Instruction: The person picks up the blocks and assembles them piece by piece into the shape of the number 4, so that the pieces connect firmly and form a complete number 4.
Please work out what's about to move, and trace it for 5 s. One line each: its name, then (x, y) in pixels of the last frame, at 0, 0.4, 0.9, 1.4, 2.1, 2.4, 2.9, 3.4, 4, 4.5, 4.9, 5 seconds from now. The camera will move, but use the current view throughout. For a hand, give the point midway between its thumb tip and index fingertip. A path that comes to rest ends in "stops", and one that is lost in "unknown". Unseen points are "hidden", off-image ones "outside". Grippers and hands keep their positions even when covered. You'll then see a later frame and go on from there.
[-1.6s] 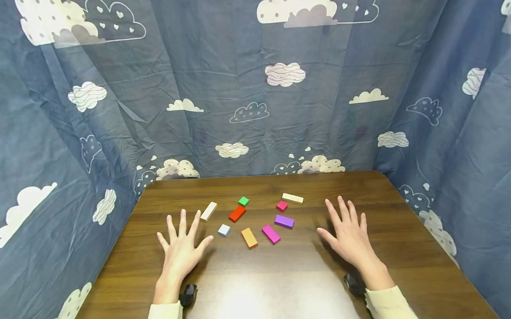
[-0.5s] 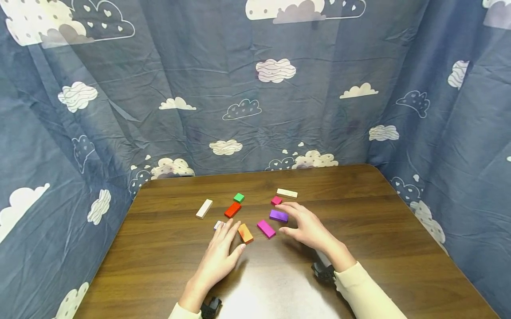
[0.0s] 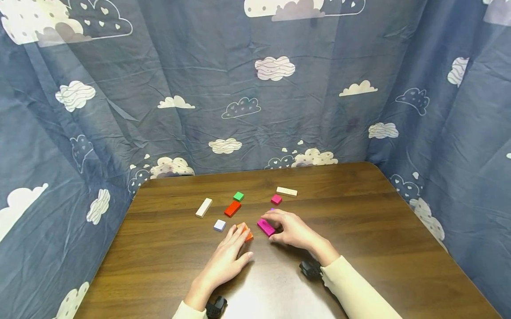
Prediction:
magenta rectangular block: (266, 227) (265, 229) (264, 231) (266, 233) (267, 244) stops
right hand: (273, 227) (270, 228) (269, 230) (270, 232) (272, 244) stops

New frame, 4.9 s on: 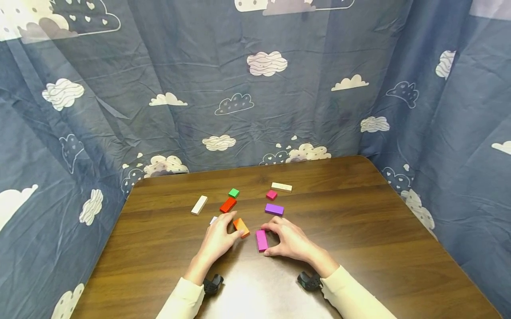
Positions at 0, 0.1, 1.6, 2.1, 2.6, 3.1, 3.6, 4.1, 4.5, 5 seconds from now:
orange rectangular block: (241, 228) (241, 228) (242, 228) (242, 228) (243, 225) (249, 223) (251, 222) (254, 222) stops
left hand: (248, 220) (248, 221) (248, 227) (248, 228) (249, 225) (254, 223) (258, 222) (258, 219) stops

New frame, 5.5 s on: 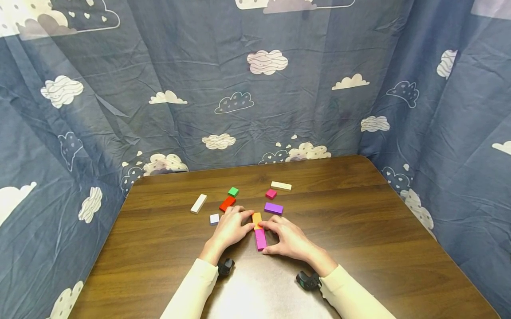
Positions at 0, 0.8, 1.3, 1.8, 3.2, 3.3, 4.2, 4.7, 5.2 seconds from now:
right hand: (268, 237) (268, 237) (267, 238) (270, 230) (278, 190) stops

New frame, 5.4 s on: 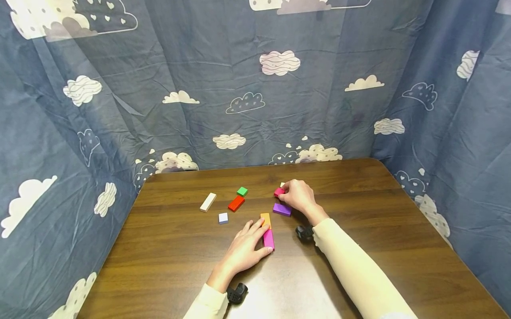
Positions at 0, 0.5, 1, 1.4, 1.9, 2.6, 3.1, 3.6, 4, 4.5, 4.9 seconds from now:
small pink square block: (279, 192) (276, 192) (270, 197) (266, 203) (265, 207) stops
right hand: (287, 193) (284, 193) (278, 198) (275, 202) (273, 207) (272, 207) (272, 208) (271, 207) (272, 207) (272, 208) (272, 203)

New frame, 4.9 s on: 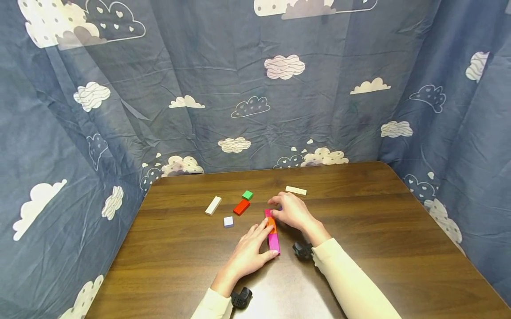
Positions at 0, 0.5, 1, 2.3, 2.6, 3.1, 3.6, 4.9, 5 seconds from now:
right hand: (277, 207) (286, 204) (291, 211) (293, 213) (292, 213) (289, 212) stops

